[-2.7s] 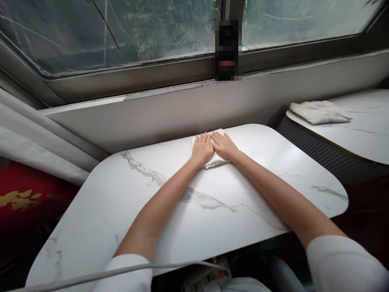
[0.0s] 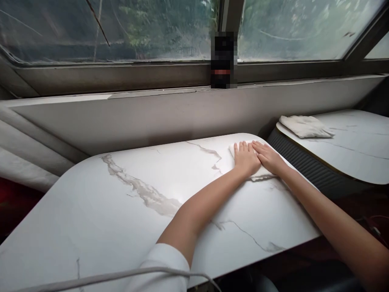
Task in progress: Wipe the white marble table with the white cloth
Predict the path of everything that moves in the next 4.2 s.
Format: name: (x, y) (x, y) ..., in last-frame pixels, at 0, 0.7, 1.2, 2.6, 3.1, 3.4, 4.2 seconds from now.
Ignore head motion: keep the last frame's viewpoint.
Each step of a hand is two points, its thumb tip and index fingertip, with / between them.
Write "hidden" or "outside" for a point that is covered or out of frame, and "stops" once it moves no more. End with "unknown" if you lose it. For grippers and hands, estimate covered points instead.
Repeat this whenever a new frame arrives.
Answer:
folded white cloth: (257, 161) (277, 198) (236, 175) (191, 155) (189, 213) (166, 245) (149, 185)
left hand: (256, 153)/(249, 144) (281, 190)/(271, 171) (237, 165)/(234, 155) (186, 148)/(186, 140) (186, 197)/(188, 179) (166, 228)/(171, 202) (144, 175)/(146, 162)
right hand: (257, 153)/(249, 144) (282, 195)/(275, 174) (238, 168)/(233, 156) (189, 152)/(188, 141) (187, 204)/(183, 179) (166, 239)/(161, 205) (144, 180)/(145, 163)

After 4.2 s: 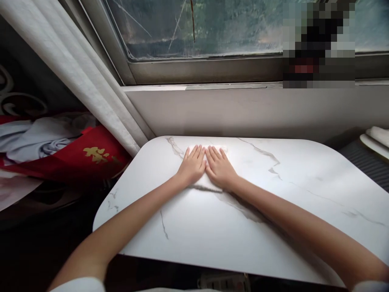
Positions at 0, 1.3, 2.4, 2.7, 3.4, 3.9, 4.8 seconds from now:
folded white cloth: (206, 170) (154, 173) (189, 160) (198, 235) (216, 148) (237, 194) (249, 152)
left hand: (204, 160)/(204, 149) (151, 164)/(155, 153) (186, 154)/(187, 145) (195, 219)/(197, 195) (214, 142)/(214, 134) (233, 184)/(231, 165) (250, 145)/(246, 136)
right hand: (205, 165)/(205, 150) (149, 168)/(156, 153) (188, 155)/(188, 144) (196, 225)/(191, 196) (217, 142)/(216, 133) (235, 186)/(229, 167) (252, 146)/(247, 137)

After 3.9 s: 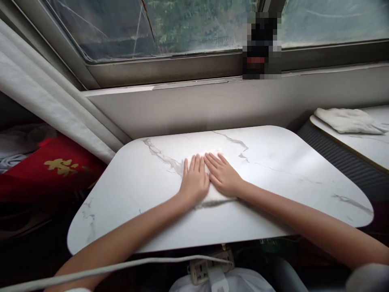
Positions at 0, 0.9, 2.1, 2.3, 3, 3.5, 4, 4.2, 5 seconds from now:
folded white cloth: (210, 181) (222, 142) (251, 143) (259, 146) (312, 173) (270, 141) (291, 206) (273, 208) (234, 155)
left hand: (206, 173)/(204, 156) (221, 137)/(219, 129) (250, 137)/(244, 128) (259, 141)/(252, 131) (317, 166)/(307, 151) (271, 136)/(266, 127) (298, 204)/(290, 178) (279, 202)/(276, 178) (234, 146)/(233, 137)
right hand: (208, 174)/(202, 158) (224, 137)/(220, 129) (252, 135)/(245, 128) (261, 140)/(252, 133) (317, 164)/(304, 152) (273, 135)/(265, 127) (294, 205)/(290, 180) (276, 204)/(274, 180) (235, 149)/(233, 138)

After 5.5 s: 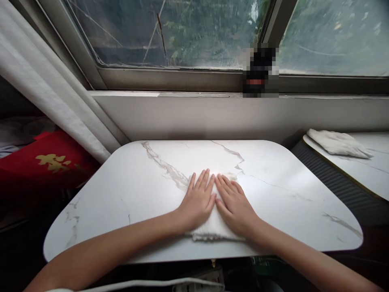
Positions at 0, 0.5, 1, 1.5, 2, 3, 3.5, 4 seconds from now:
folded white cloth: (215, 207) (201, 152) (187, 224) (170, 160) (148, 186) (138, 155) (129, 243) (164, 157)
left hand: (214, 194)/(215, 176) (200, 145)/(201, 137) (187, 210)/(196, 189) (166, 150)/(167, 143) (145, 172)/(151, 160) (137, 146)/(140, 141) (125, 225)/(134, 199) (162, 150)/(164, 143)
right hand: (217, 198)/(213, 178) (202, 146)/(202, 137) (189, 221)/(190, 192) (170, 154)/(170, 144) (143, 181)/(149, 164) (135, 151)/(140, 141) (118, 255)/(124, 212) (164, 152)/(164, 143)

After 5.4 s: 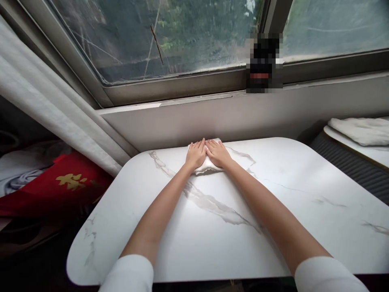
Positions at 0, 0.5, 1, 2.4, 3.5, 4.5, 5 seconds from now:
folded white cloth: (207, 157) (234, 200) (244, 187) (283, 165) (347, 238) (301, 211) (264, 182)
left hand: (204, 147)/(203, 139) (232, 185)/(229, 170) (240, 173)/(237, 161) (282, 154)/(276, 145) (350, 229)/(334, 198) (302, 200)/(298, 179) (264, 168)/(259, 158)
right hand: (207, 149)/(205, 142) (235, 190)/(229, 173) (243, 176)/(236, 163) (283, 154)/(275, 147) (350, 231)/(339, 203) (303, 201)/(302, 176) (266, 170)/(258, 157)

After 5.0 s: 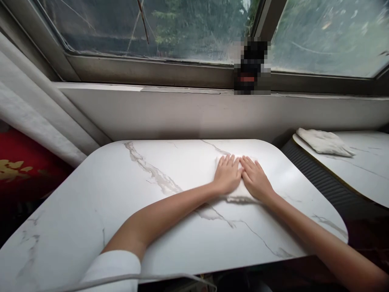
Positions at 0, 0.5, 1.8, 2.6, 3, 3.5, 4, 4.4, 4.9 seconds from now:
folded white cloth: (240, 180) (229, 163) (188, 171) (154, 162) (147, 165) (113, 235) (128, 156) (103, 180) (69, 253)
left hand: (242, 167)/(238, 158) (229, 155)/(228, 146) (187, 158)/(189, 149) (152, 152)/(155, 144) (143, 154)/(148, 146) (111, 213)/(127, 193) (125, 145)/(130, 140) (98, 168)/(107, 158) (65, 236)/(79, 206)
right hand: (243, 169)/(237, 156) (231, 155)/(229, 147) (188, 163)/(189, 151) (152, 156)/(156, 143) (146, 159)/(151, 146) (97, 242)/(113, 199) (125, 148)/(130, 139) (97, 171)/(105, 156) (60, 249)/(69, 212)

